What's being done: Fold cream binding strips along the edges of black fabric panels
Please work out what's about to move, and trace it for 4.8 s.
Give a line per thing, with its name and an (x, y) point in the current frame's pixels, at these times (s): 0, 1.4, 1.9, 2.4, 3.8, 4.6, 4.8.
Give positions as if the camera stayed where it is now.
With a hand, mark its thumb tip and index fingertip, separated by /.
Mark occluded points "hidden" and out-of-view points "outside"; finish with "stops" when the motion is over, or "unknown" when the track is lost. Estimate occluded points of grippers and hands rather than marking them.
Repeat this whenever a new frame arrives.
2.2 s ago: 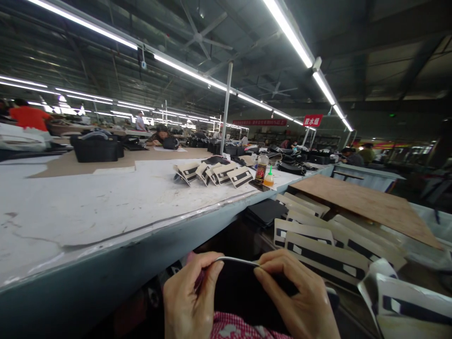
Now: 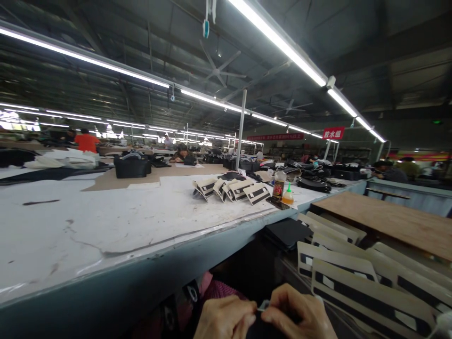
black fabric panel with cream backing: (260, 325) outside outside outside outside (269, 322) (262, 320)
right hand: (260, 307)/(268, 315) (300, 318)/(311, 331) (290, 313)/(309, 320) (291, 301)/(314, 316) (286, 309)/(312, 322) (273, 281)/(280, 292) (275, 274)/(278, 288)

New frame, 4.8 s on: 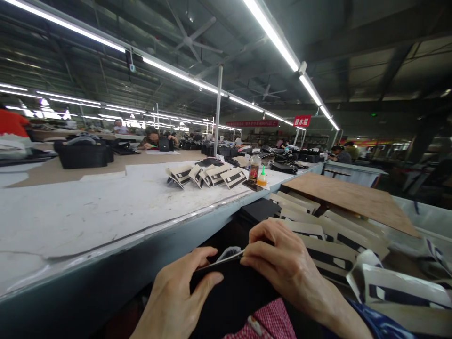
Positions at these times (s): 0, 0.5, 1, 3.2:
black fabric panel with cream backing: (230, 294) (237, 299) (244, 302) (249, 289)
left hand: (215, 270)/(219, 259) (221, 281)/(229, 280) (230, 278)/(241, 263) (219, 294)/(230, 269)
right hand: (242, 251)/(245, 262) (244, 257)/(249, 269) (238, 259)/(247, 267) (253, 243)/(261, 250)

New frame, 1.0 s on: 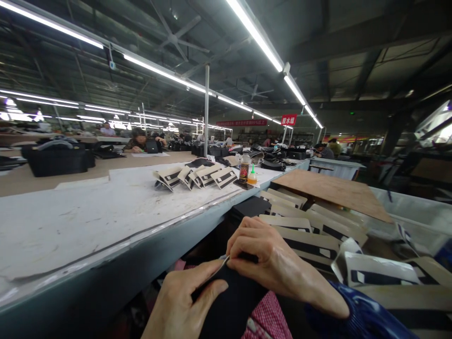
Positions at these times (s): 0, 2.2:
black fabric panel with cream backing: (232, 301) (235, 288)
left hand: (218, 279)/(229, 263) (206, 297)/(217, 270)
right hand: (226, 259)/(234, 266) (238, 242)/(247, 248)

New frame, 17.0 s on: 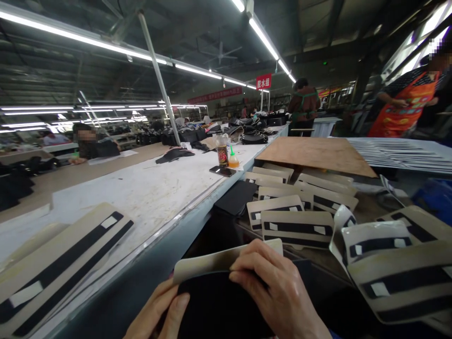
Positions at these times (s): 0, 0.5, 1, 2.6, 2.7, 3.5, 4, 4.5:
black fabric panel with cream backing: (220, 299) (216, 327) (212, 317) outside outside outside outside outside
right hand: (232, 266)/(233, 277) (229, 288)/(235, 304) (232, 285)/(236, 305) (219, 317)/(230, 338) (219, 316)/(229, 338) (221, 313)/outside (220, 321)/outside (221, 308)/(234, 337)

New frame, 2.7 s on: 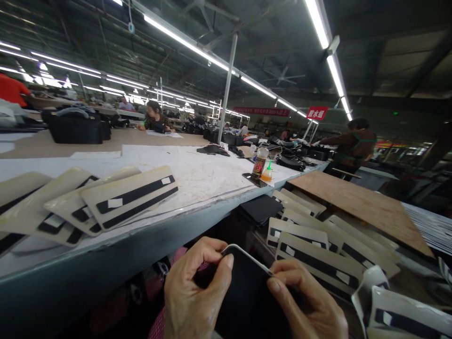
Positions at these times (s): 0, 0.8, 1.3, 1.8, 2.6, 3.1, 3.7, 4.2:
black fabric panel with cream backing: (244, 299) (250, 304) (253, 304) (253, 306) (258, 306) (251, 299) (257, 310) (259, 306)
left hand: (224, 253)/(224, 276) (234, 257)/(222, 272) (228, 269)/(212, 280) (233, 267)/(237, 261) (235, 265)/(244, 268) (226, 253)/(225, 261) (224, 268)/(226, 279) (243, 276)/(250, 274)
right hand: (269, 273)/(272, 293) (271, 273)/(277, 295) (272, 276)/(281, 299) (270, 270)/(277, 294) (272, 271)/(279, 295) (268, 271)/(276, 292) (266, 272)/(275, 294) (249, 266)/(256, 279)

